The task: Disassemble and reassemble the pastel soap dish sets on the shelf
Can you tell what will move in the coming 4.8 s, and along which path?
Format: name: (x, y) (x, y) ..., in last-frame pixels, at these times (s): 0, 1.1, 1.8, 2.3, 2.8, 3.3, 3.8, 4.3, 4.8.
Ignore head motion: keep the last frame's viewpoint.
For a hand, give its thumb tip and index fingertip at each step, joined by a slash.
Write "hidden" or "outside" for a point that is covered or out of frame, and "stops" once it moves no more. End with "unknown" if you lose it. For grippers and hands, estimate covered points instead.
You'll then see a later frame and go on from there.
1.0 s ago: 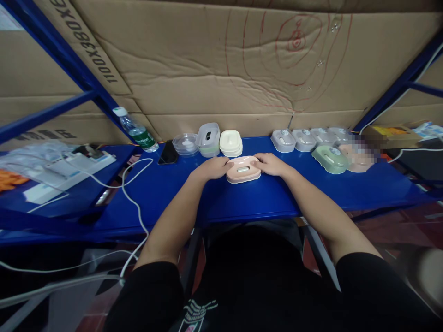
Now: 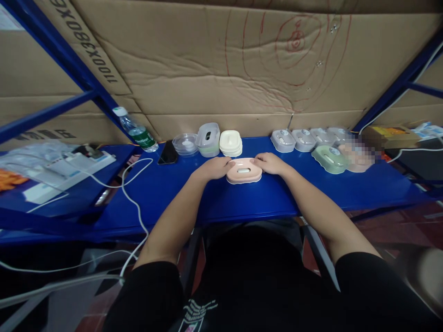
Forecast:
clear lid with sticker: (186, 143) (186, 143) (186, 142) (185, 139) (184, 120) (241, 152) (242, 161) (241, 168) (241, 169)
left hand: (234, 162)/(230, 169) (229, 160)/(224, 160) (192, 148)/(189, 143) (189, 144)/(188, 143) (176, 122)/(178, 125) (224, 135)/(227, 145) (235, 153)/(233, 156) (236, 159)/(229, 168) (235, 161)/(228, 169)
right hand: (251, 160)/(254, 166) (248, 163)/(251, 164) (249, 165)/(251, 164) (249, 165)/(251, 164) (248, 164)/(250, 163) (255, 149)/(255, 157) (253, 151)/(261, 164) (250, 155)/(260, 168) (249, 157)/(259, 169)

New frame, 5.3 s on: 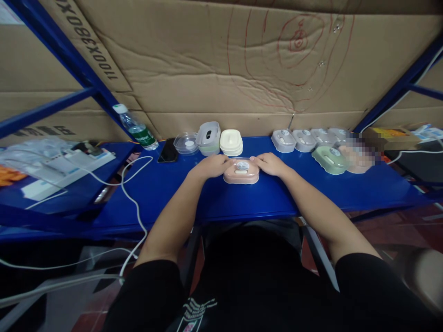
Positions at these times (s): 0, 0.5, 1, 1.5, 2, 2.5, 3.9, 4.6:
pink soap dish shell: (242, 172) (241, 171) (244, 169) (256, 167) (259, 167) (283, 162) (310, 165) (314, 162)
cream soap dish base: (242, 172) (241, 172) (244, 170) (256, 168) hidden hidden hidden hidden
clear lid with sticker: (242, 168) (241, 167) (244, 166) (256, 163) (259, 164) (282, 159) (309, 161) (314, 158)
left hand: (236, 160)/(228, 169) (235, 160)/(229, 168) (235, 158)/(232, 164) (243, 167)/(240, 166) (245, 174)/(243, 165) (243, 173)/(242, 165) stops
right hand: (249, 157)/(259, 169) (250, 158)/(260, 170) (251, 157)/(265, 164) (265, 151)/(268, 152) (257, 167)/(249, 164) (246, 168)/(245, 164) (262, 170)/(273, 171) (281, 170)/(290, 172)

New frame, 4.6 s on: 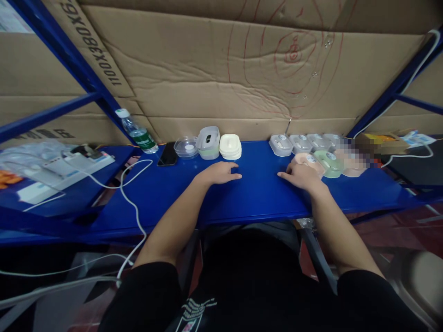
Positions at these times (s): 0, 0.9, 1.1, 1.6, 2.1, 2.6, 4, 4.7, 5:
cream soap dish base: (230, 144) (229, 143) (230, 146) (241, 148) (239, 164) (240, 172) (238, 180) (234, 180) (234, 180)
gray soap dish shell: (208, 139) (208, 139) (208, 139) (208, 139) (208, 139) (208, 139) (209, 126) (238, 147) (239, 160)
left hand: (242, 176)/(238, 168) (235, 164)/(230, 148) (234, 162)/(231, 151) (234, 163)/(230, 156) (232, 171)/(226, 169) (233, 177)/(228, 174) (208, 138)/(207, 137) (224, 137)/(223, 140) (230, 160)/(221, 168)
right hand: (279, 173)/(288, 175) (238, 168)/(238, 156) (243, 167)/(243, 159) (257, 143)/(256, 149) (247, 167)/(256, 171) (250, 168)/(257, 171) (245, 173)/(256, 176) (252, 147)/(259, 159) (250, 153)/(260, 164)

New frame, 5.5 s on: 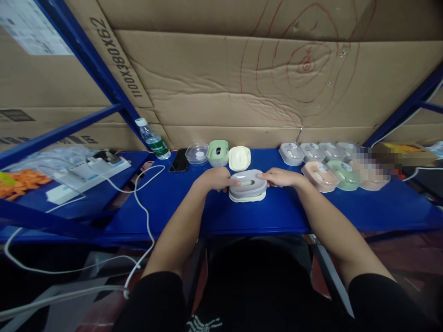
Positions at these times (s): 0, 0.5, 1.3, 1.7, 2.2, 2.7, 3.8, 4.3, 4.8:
cream soap dish base: (248, 197) (248, 197) (248, 197) (247, 185) stops
clear lid with sticker: (197, 153) (197, 153) (197, 153) (197, 153) (197, 153) (197, 152) (194, 133) (248, 160) (246, 177)
left hand: (239, 185)/(226, 190) (240, 185)/(226, 190) (239, 173)/(230, 179) (240, 176)/(229, 183) (241, 177)/(229, 181) (205, 158)/(199, 155) (190, 134)/(188, 140) (235, 150)/(233, 162) (236, 163)/(228, 179)
right hand: (256, 174)/(269, 186) (255, 179)/(268, 191) (256, 172)/(268, 185) (255, 177)/(269, 188) (253, 177)/(268, 188) (252, 179)/(268, 188) (254, 174)/(265, 182) (259, 161)/(265, 168) (254, 170)/(266, 180)

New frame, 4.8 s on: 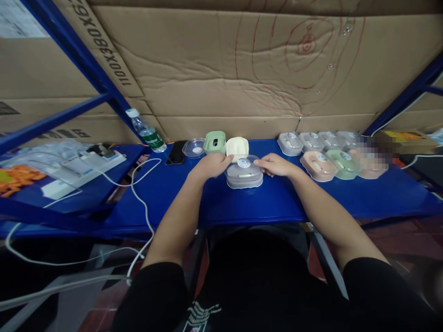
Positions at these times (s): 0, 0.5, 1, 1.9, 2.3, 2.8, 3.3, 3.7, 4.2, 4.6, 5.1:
cream soap dish base: (244, 175) (245, 176) (245, 177) (255, 174) (258, 174) hidden hidden hidden hidden hidden hidden
gray soap dish shell: (244, 176) (245, 176) (245, 178) (255, 174) (258, 173) (256, 172) (267, 153) (269, 148) stops
clear lid with sticker: (244, 168) (245, 171) (245, 173) (255, 170) (258, 169) (256, 169) (267, 149) (269, 144) stops
left hand: (233, 155)/(225, 171) (236, 160)/(227, 173) (236, 164)/(227, 176) (250, 179)/(235, 184) (253, 184)/(238, 184) (253, 183)/(240, 183) (251, 181)/(243, 179) (250, 180)/(244, 178) (250, 178)/(244, 175) (249, 178)/(244, 173) (242, 166)/(238, 162)
right hand: (251, 161)/(264, 172) (252, 165)/(266, 175) (252, 165)/(266, 175) (259, 155)/(267, 164) (261, 153)/(265, 158) (249, 178)/(250, 167) (265, 156)/(262, 151) (272, 151)/(267, 147) (271, 153)/(269, 143) (268, 156)/(269, 142) (268, 157)/(270, 142)

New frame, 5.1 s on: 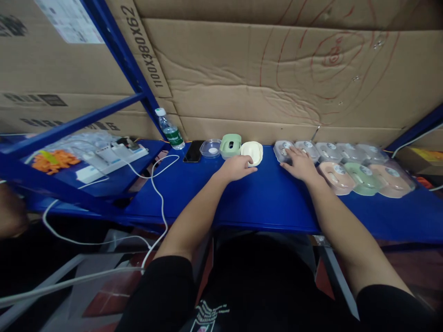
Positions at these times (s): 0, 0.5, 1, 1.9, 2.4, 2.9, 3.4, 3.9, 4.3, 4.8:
cream soap dish base: (252, 153) (253, 153) (260, 145) (259, 179) (258, 182) (259, 182) (262, 185) (262, 185) (262, 185) (258, 181)
green soap dish shell: (230, 145) (230, 145) (230, 145) (230, 145) (233, 144) (231, 142) (255, 146) (259, 165) (256, 177) (256, 179)
left hand: (256, 170)/(252, 166) (253, 171)/(254, 165) (254, 160)/(255, 161) (247, 174)/(238, 179) (237, 150)/(234, 150) (230, 149)/(229, 148) (237, 137)/(233, 145) (249, 155)/(240, 166) (247, 168)/(236, 179) (246, 167)/(237, 171)
right hand: (282, 163)/(285, 149) (281, 163)/(284, 149) (282, 160)/(283, 145) (269, 174)/(276, 181) (263, 176)/(276, 184) (264, 174)/(275, 180) (275, 155)/(273, 151) (272, 158)/(278, 171) (265, 171)/(275, 183) (262, 176)/(275, 185)

